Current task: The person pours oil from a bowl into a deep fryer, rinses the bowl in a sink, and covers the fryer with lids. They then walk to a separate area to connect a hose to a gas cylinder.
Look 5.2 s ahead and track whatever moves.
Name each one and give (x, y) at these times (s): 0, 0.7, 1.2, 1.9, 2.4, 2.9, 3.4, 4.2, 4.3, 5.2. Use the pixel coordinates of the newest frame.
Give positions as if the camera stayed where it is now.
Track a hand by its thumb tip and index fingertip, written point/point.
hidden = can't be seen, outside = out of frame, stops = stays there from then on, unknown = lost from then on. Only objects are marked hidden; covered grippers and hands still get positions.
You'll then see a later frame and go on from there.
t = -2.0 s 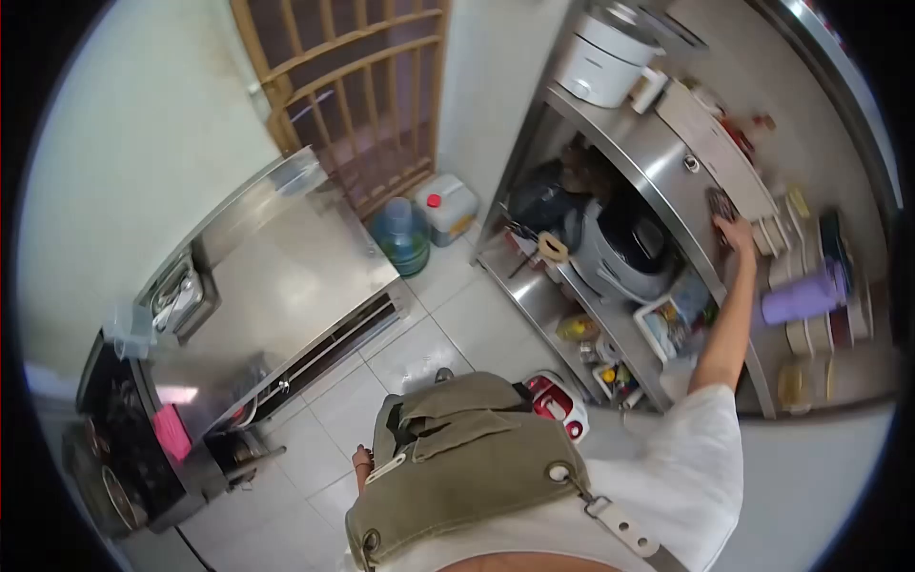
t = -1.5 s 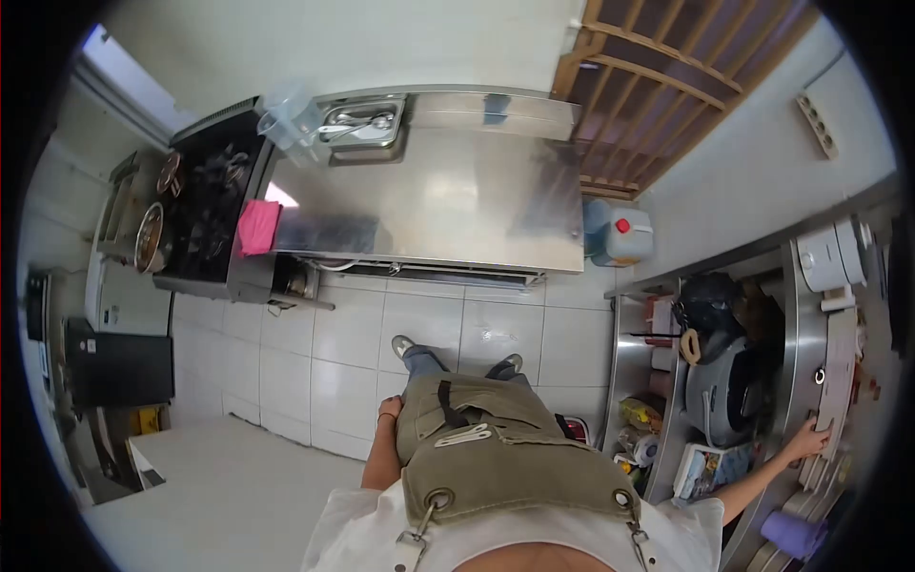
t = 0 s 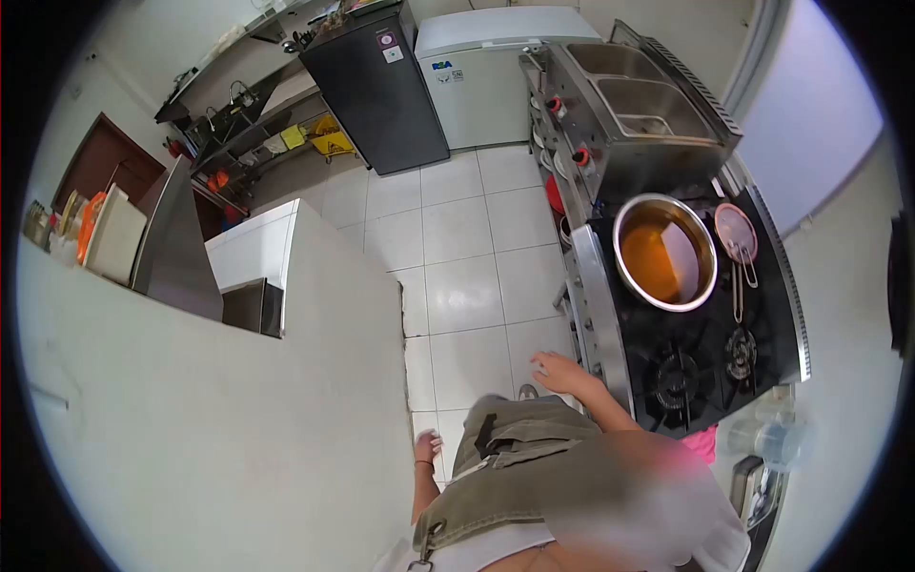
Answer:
large stainless steel bowl: (665, 253) (665, 253) (665, 253) (665, 253) (665, 253) (671, 252) (670, 250) (669, 194) (669, 180) (638, 77)
left hand: (427, 433)/(434, 431) (385, 285)/(389, 290) (457, 147)/(458, 153) (538, 136)/(539, 142) (561, 196)/(559, 206) (637, 206)/(632, 217) (639, 207)/(638, 215) (632, 142)/(643, 151) (632, 123)/(641, 131) (603, 59)/(610, 66)
right hand: (536, 375)/(534, 361) (497, 171)/(498, 169) (524, 122)/(528, 121) (504, 163)/(506, 178) (578, 229)/(583, 241) (679, 322)/(674, 328) (695, 327)/(679, 320) (706, 296)/(698, 290) (705, 288)/(700, 281) (682, 116)/(686, 118)

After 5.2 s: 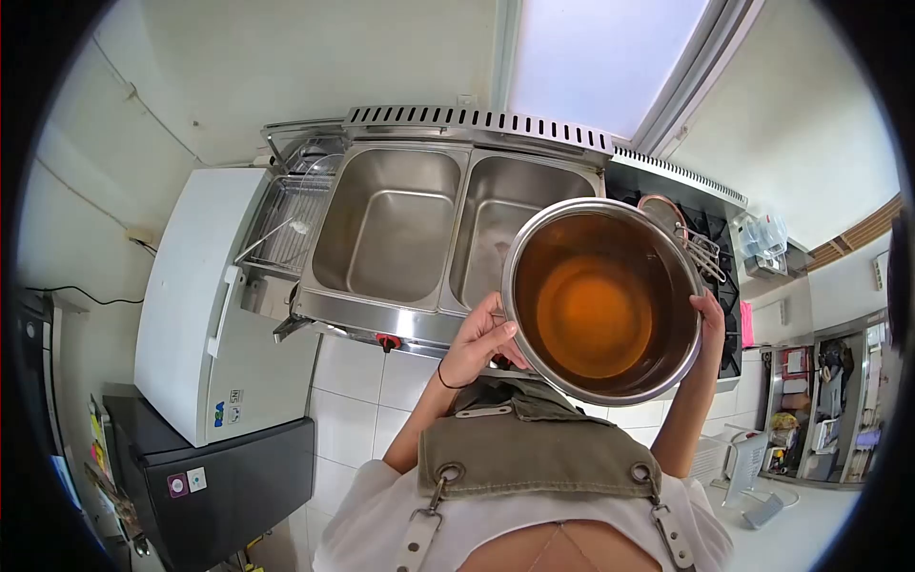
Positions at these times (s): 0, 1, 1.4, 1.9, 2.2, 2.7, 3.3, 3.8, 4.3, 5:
large stainless steel bowl: (603, 302) (591, 299) (589, 298) (587, 295) (586, 297) (585, 299) (586, 298) (586, 299) (586, 295) (584, 292)
left hand: (511, 323)/(519, 311) (499, 321)/(508, 309) (500, 320)/(507, 310) (497, 324)/(507, 311) (501, 336)/(515, 321) (510, 347)/(530, 356) (508, 344)/(524, 353) (507, 343)/(524, 354) (502, 336)/(520, 345) (498, 329)/(515, 338)

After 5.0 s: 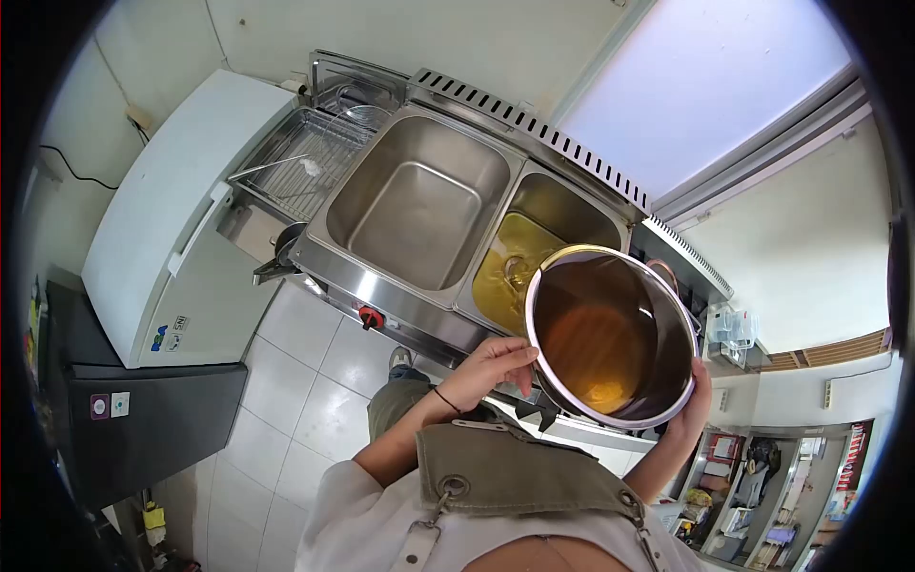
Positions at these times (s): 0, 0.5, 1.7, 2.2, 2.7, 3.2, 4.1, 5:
right hand: (697, 360)/(686, 353) (697, 358)/(688, 350) (701, 359)/(690, 348) (701, 360)/(689, 350) (701, 360)/(690, 351) (700, 363)/(689, 356) (696, 369)/(686, 360) (682, 388)/(676, 384)

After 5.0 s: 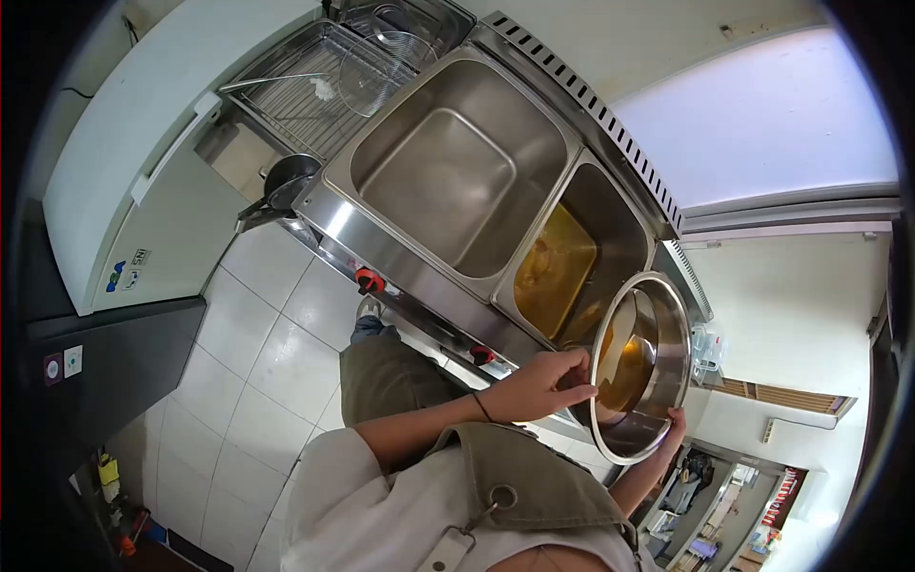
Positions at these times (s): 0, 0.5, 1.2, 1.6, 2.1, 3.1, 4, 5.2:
large stainless steel bowl: (639, 368) (663, 348) (593, 240) (589, 241) (583, 241) (576, 233) (571, 228) (556, 208)
left hand: (594, 391)/(582, 384) (616, 380)/(599, 365) (488, 262)/(491, 261) (479, 259)/(482, 264) (471, 261)/(479, 259) (459, 258)/(471, 254) (447, 259)/(460, 259) (442, 262)/(459, 261)
right hand: (671, 409)/(665, 404) (693, 403)/(686, 386) (697, 279)/(684, 248) (702, 270)/(686, 244) (708, 263)/(689, 242) (709, 240)/(689, 221) (707, 224)/(689, 213) (705, 178)/(691, 176)

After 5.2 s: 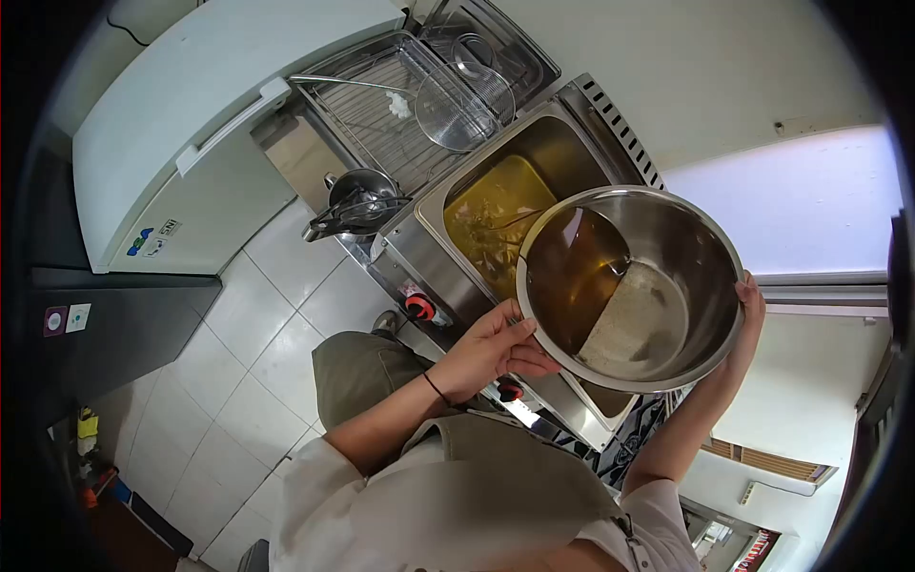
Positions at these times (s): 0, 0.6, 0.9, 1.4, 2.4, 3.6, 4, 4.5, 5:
large stainless steel bowl: (631, 289) (632, 279) (633, 278) (641, 277) (649, 248) (687, 212) (705, 210) (721, 209) (730, 212)
left hand: (530, 319)/(541, 319) (531, 324)/(544, 320) (534, 326)/(547, 324) (541, 331)/(553, 324) (570, 413)/(573, 427) (568, 416)/(568, 427) stops
right hand: (745, 279)/(734, 274) (743, 266)/(739, 272) (748, 262)/(749, 290) (752, 264)/(753, 293) (743, 271)/(749, 302) (751, 298)/(750, 319) (762, 309)/(759, 330) (771, 320)/(768, 339) (774, 328)/(769, 347)

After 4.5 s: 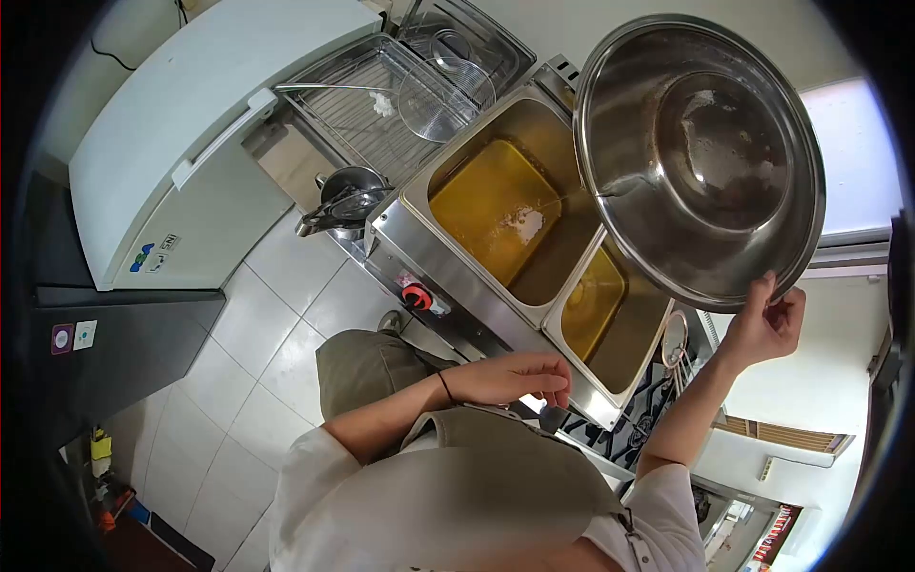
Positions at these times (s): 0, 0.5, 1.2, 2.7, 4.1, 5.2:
large stainless steel bowl: (699, 163) (709, 165) (709, 171) (696, 193) (709, 192) (707, 183)
left hand: (566, 383)/(568, 395) (563, 385)/(566, 399) (568, 394)/(566, 409) (571, 391)/(571, 403) (559, 424)/(538, 427) (550, 417)/(537, 420)
right hand: (766, 270)/(765, 290) (771, 278)/(768, 299) (759, 273)/(757, 296) (753, 287)/(752, 310) (757, 291)/(753, 322) (750, 293)/(746, 324)

